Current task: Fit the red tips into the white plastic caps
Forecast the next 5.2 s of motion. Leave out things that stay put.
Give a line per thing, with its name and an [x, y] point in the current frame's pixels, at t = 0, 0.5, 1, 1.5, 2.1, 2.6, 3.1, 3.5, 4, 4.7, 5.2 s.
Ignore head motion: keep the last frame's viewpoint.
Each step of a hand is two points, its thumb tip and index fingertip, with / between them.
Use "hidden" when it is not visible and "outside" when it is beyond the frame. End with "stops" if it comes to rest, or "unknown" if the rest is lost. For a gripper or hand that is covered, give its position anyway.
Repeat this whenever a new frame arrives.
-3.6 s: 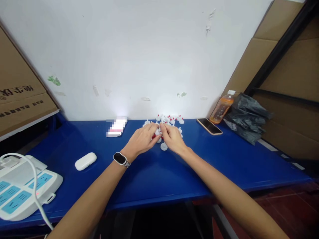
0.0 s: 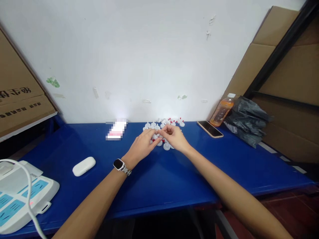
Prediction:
white plastic cap: [157, 134] [160, 137] [142, 127] [151, 133] [164, 122] [159, 122] [156, 120] [156, 121] [156, 121] hidden hidden
left hand: [160, 138]/[158, 135] [164, 141]/[161, 140] [148, 129]/[146, 129] [154, 137]/[154, 133] [159, 136]/[154, 124] [158, 139]/[157, 136] [157, 139]/[156, 137] [159, 140]/[158, 138] [159, 140]/[158, 139] [159, 140]/[158, 137] [158, 135]/[159, 124]
right hand: [157, 131]/[161, 135] [162, 131]/[165, 140] unknown

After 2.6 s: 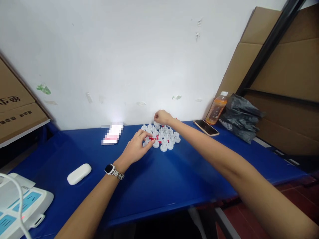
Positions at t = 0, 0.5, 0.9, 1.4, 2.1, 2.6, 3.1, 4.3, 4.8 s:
white plastic cap: hidden hidden hidden hidden [159, 123] [154, 128] [154, 141] [147, 136] [155, 139]
left hand: [154, 141]/[154, 138] [154, 141]/[153, 139] [156, 142]/[155, 141] [156, 142]/[155, 141] [156, 142]/[155, 139] [154, 138]/[155, 127] [158, 144]/[156, 141] [151, 140]/[151, 131] [160, 143]/[157, 136]
right hand: [157, 120]/[156, 121] [153, 119]/[152, 120] [156, 121]/[154, 121] [156, 121]/[155, 121] [163, 124]/[162, 122] [158, 132]/[159, 131] [156, 136]/[164, 143] [155, 135]/[155, 134] [157, 137]/[161, 143]

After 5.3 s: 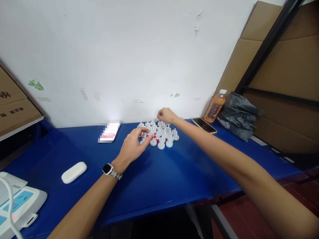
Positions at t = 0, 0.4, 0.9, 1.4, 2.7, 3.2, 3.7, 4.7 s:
left hand: [152, 136]/[149, 132] [152, 137]/[151, 136] [151, 138]/[152, 139] stops

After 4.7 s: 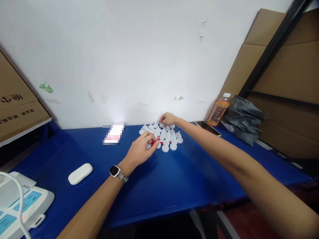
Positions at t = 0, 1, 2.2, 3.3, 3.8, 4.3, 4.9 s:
white plastic cap: hidden [172, 124] [158, 136] [167, 127] [175, 126] hidden hidden
white plastic cap: hidden hidden hidden hidden hidden [169, 124] [160, 130]
left hand: [158, 142]/[157, 144] [172, 136]/[170, 137] [160, 140]/[158, 133] [165, 141]/[159, 132] [167, 136]/[166, 136] [164, 139]/[164, 141] [160, 133]/[158, 131]
right hand: [162, 124]/[159, 124] [173, 123]/[173, 123] [179, 124]/[180, 137] [170, 127]/[171, 128] [177, 126]/[176, 126] [169, 124]/[170, 123] [163, 132]/[163, 131]

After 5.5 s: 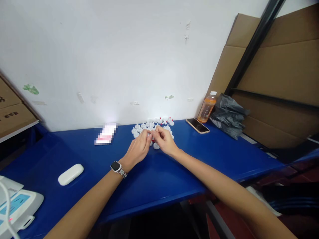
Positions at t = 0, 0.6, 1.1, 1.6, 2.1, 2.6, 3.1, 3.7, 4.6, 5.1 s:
white plastic cap: [151, 134] [150, 135] [152, 133] [153, 129] [138, 127] [145, 132] [164, 122] [163, 125] hidden hidden
white plastic cap: hidden hidden hidden hidden hidden hidden hidden hidden [164, 118] [153, 129]
left hand: [151, 136]/[152, 137] [154, 138]/[152, 132] [154, 138]/[153, 129] [153, 129]/[155, 133] [140, 128]/[142, 125] [148, 135]/[147, 129] [159, 132]/[156, 125] [156, 138]/[157, 137] [155, 136]/[155, 135] [155, 132]/[155, 131]
right hand: [152, 133]/[159, 138] [152, 129]/[154, 137] [154, 126]/[159, 136] [159, 124]/[160, 136] [153, 130]/[154, 135] [149, 130]/[150, 133] [166, 120]/[167, 122] [163, 122]/[163, 123] [163, 117]/[165, 119] [156, 127]/[156, 131]

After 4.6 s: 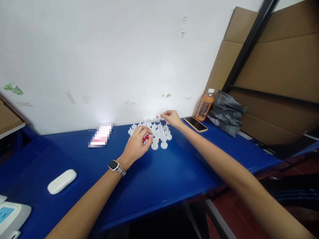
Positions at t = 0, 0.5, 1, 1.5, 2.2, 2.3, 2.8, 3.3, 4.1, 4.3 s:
white plastic cap: [162, 118] [150, 130] [152, 137] [152, 132] [134, 132] [135, 133] [149, 135] [154, 137] [173, 126] [172, 131]
left hand: [152, 136]/[153, 135] [152, 132]/[152, 131] [155, 141]/[153, 138] [149, 128]/[151, 135] [137, 132]/[139, 131] [138, 133]/[140, 132] [151, 138]/[153, 135] [159, 140]/[155, 131] [157, 141]/[158, 138] [161, 140]/[161, 139]
right hand: [161, 116]/[163, 118] [153, 127]/[153, 132] [153, 131]/[158, 141] [156, 131]/[158, 142] [147, 131]/[148, 132] [151, 132]/[152, 132] [162, 141]/[162, 140] [158, 137]/[159, 138] [175, 124]/[176, 125] [174, 130]/[174, 130]

